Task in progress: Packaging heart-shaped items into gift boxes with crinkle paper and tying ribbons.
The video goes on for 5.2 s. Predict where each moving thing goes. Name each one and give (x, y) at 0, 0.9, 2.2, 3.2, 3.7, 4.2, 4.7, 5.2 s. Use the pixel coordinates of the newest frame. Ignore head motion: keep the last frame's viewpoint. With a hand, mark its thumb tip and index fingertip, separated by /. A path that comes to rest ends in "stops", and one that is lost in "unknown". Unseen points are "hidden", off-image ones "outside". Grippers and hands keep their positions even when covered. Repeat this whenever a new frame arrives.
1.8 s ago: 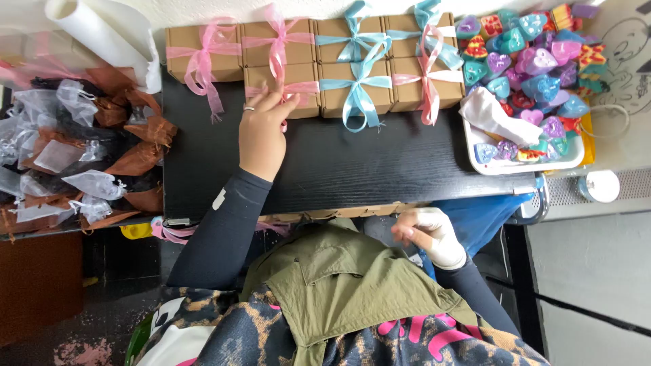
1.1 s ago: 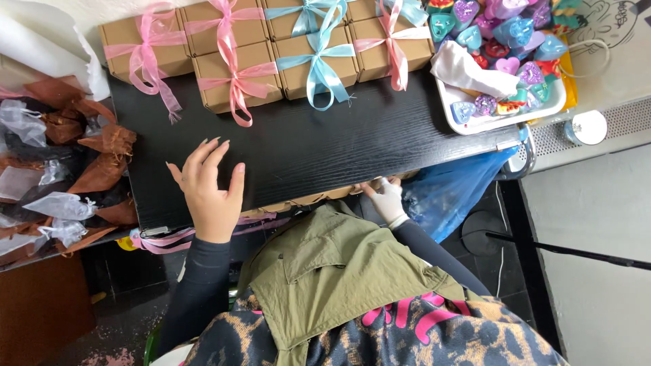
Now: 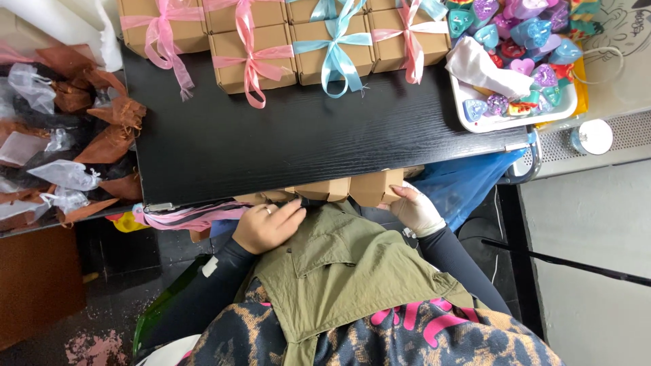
open brown cardboard box: (374, 188) (422, 189) (356, 127) (311, 83) stops
left hand: (292, 215)/(301, 209) (287, 208)/(295, 196) (327, 186)/(321, 136) (379, 210)/(383, 202) (399, 206)/(398, 200) (395, 199)/(401, 178) (397, 207)/(396, 171) (384, 198)/(393, 175)
right hand: (397, 186)/(381, 177) (465, 187)/(442, 176) (447, 197)/(399, 195) (422, 178)/(416, 178) (419, 169)/(410, 169) (385, 205)/(390, 191) (408, 196)/(406, 179) (404, 195)/(405, 187)

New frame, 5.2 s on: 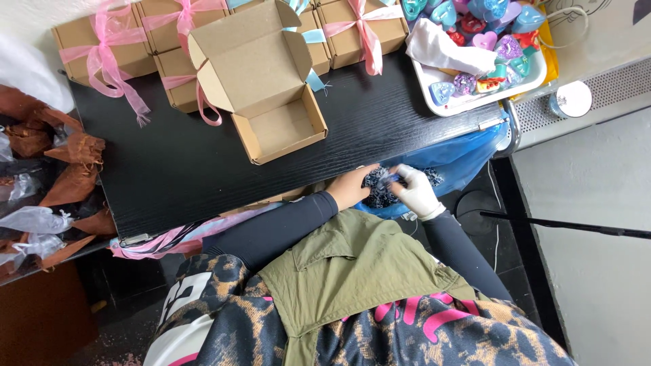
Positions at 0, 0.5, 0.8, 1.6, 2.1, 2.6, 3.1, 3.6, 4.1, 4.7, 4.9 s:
bunch of blue and white crinkle paper: (380, 183) (377, 183) (380, 181) (433, 168) (409, 177) (426, 177) (434, 176) (403, 184) (431, 185) (484, 176) (436, 178)
left hand: (369, 190)/(376, 165) (371, 186)/(376, 161) (378, 193)/(378, 168) (371, 191)/(361, 188) (388, 196)/(386, 157) (373, 187)/(377, 180) (385, 196)/(384, 161) (385, 189)/(384, 184) (383, 190)/(382, 185) (379, 196)/(384, 169) (381, 196)/(390, 180)
right hand: (389, 184)/(389, 175) (384, 184)/(380, 175) (383, 182)/(380, 174) (484, 148)/(474, 150) (445, 152)/(437, 158) (475, 150)/(461, 153) (472, 163)/(459, 147) (401, 192)/(398, 168) (439, 185)/(417, 170) (505, 159)/(484, 156) (448, 167)/(419, 160)

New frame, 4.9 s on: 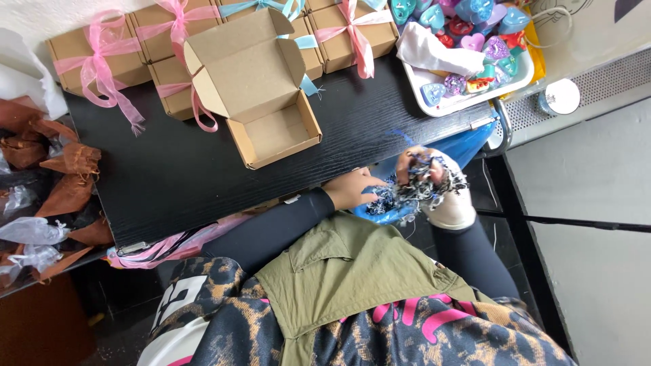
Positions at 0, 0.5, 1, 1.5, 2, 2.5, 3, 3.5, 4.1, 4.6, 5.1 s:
open brown cardboard box: (259, 96) (259, 96) (259, 96) (259, 96) (259, 96) (259, 96) (259, 96) (279, 100) (275, 106) (287, 110) (289, 112)
bunch of blue and white crinkle paper: (427, 180) (330, 191) (246, 186) (239, 193) (232, 182) (224, 171) (217, 160) (177, 168) (233, 162) (242, 164) (238, 168)
left hand: (375, 199)/(383, 183) (347, 158)/(374, 175) (289, 141)/(299, 126) (268, 153)/(297, 142) (295, 158)/(319, 130) (288, 129)/(334, 96) (254, 134)/(279, 136) (300, 170)/(290, 120) (292, 184)/(276, 172) (297, 201)/(273, 172) (294, 199)/(276, 169)
right hand: (438, 169)/(410, 163) (339, 196)/(339, 178) (328, 215)/(320, 175) (293, 169)/(277, 149) (271, 166)/(249, 137) (274, 235)/(240, 195) (301, 158)/(294, 114) (319, 176)/(317, 153) (312, 185)/(312, 160) (309, 199)/(298, 164) (310, 196)/(304, 163)

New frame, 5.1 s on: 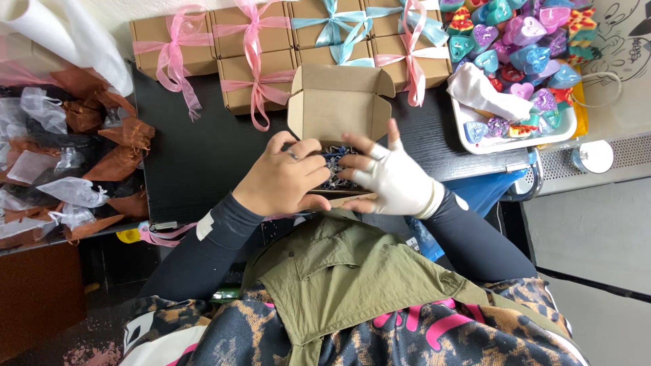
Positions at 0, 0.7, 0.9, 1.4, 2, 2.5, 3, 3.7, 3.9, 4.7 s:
bunch of blue and white crinkle paper: (335, 166) (342, 160) (342, 160) (344, 162) (352, 162) stops
white cloth: (485, 95) (485, 95) (485, 95) (485, 95) (485, 95) (508, 72) (382, 159) (365, 180) (364, 178) (399, 212)
left hand: (335, 208)/(320, 177) (341, 198)/(330, 163) (340, 200)/(326, 173) (337, 195)/(323, 173) (331, 196)/(324, 176) (325, 190)/(312, 158) (376, 191)/(364, 171) (360, 193)/(357, 183) (357, 187)/(353, 179) (376, 216)/(359, 189)
right hand: (346, 208)/(344, 176) (348, 198)/(356, 167) (350, 204)/(356, 178) (357, 197)/(364, 178) (404, 147)/(413, 148) (495, 95)/(514, 92) (375, 183)/(400, 172) (371, 190)/(370, 182) (373, 186)/(375, 182) (377, 224)/(395, 217)

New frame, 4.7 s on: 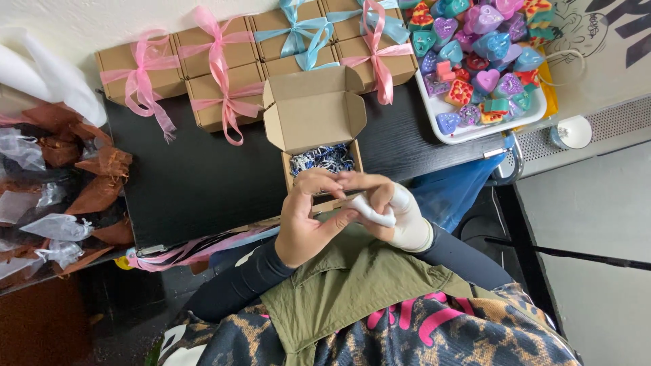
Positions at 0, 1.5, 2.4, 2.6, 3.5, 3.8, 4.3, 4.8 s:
white cloth: (370, 210) (377, 184) (351, 188) (352, 189) (359, 232) (356, 210) (453, 122) (523, 59)
purple heart candle: (510, 84) (342, 191) (328, 209) (324, 199) (349, 231) (336, 222) (254, 187) (240, 190)
blue heart candle: (492, 47) (492, 47) (492, 47) (492, 47) (492, 47) (492, 47) (492, 47) (510, 43)
left hand: (357, 214)/(336, 190) (343, 210)/(344, 163) (342, 222)/(318, 159) (338, 208)/(326, 165) (358, 244)/(363, 209) (346, 230)/(352, 203) (266, 194)/(254, 171) (261, 190)/(242, 167)
right hand: (360, 222)/(376, 213) (345, 207)/(361, 175) (348, 199)/(344, 186) (347, 195)/(351, 173) (366, 229)/(326, 196) (359, 217)/(321, 201) (472, 83)/(493, 84) (498, 63)/(525, 50)

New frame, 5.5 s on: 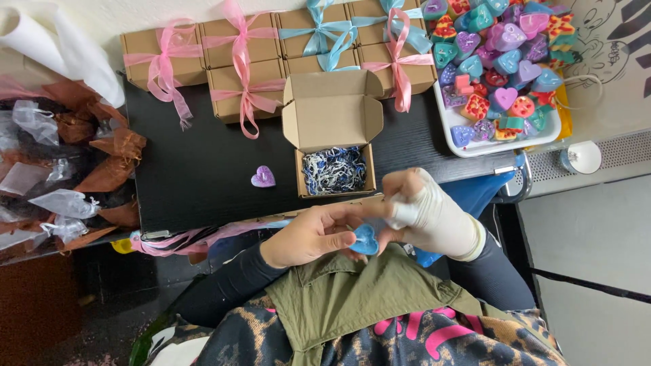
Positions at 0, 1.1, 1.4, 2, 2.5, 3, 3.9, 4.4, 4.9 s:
white cloth: (399, 213) (348, 228) (362, 198) (374, 239) hidden hidden (425, 188) (399, 163) (333, 238)
blue heart candle: (363, 240) (313, 183) (348, 217) (359, 226) (270, 191) (254, 186) (246, 182) stops
red and yellow square candle: (476, 107) (476, 107) (476, 107) (476, 107) (476, 107) (486, 106) (392, 203) (343, 208) (312, 192)
left hand: (352, 235)/(376, 210) (327, 203)/(308, 165) (353, 236)/(349, 191) (360, 246)/(371, 211) (284, 203)/(267, 173) (263, 194)/(246, 175) (317, 213)/(316, 172) (348, 231)/(352, 189) (333, 207)/(314, 178)
right hand: (381, 249)/(362, 223) (344, 217)/(341, 203) (370, 191)/(354, 170) (381, 227)/(338, 210) (460, 125)/(475, 132) (474, 117)/(502, 107) (402, 222)/(402, 168) (384, 167)/(386, 134) (342, 223)/(345, 208)

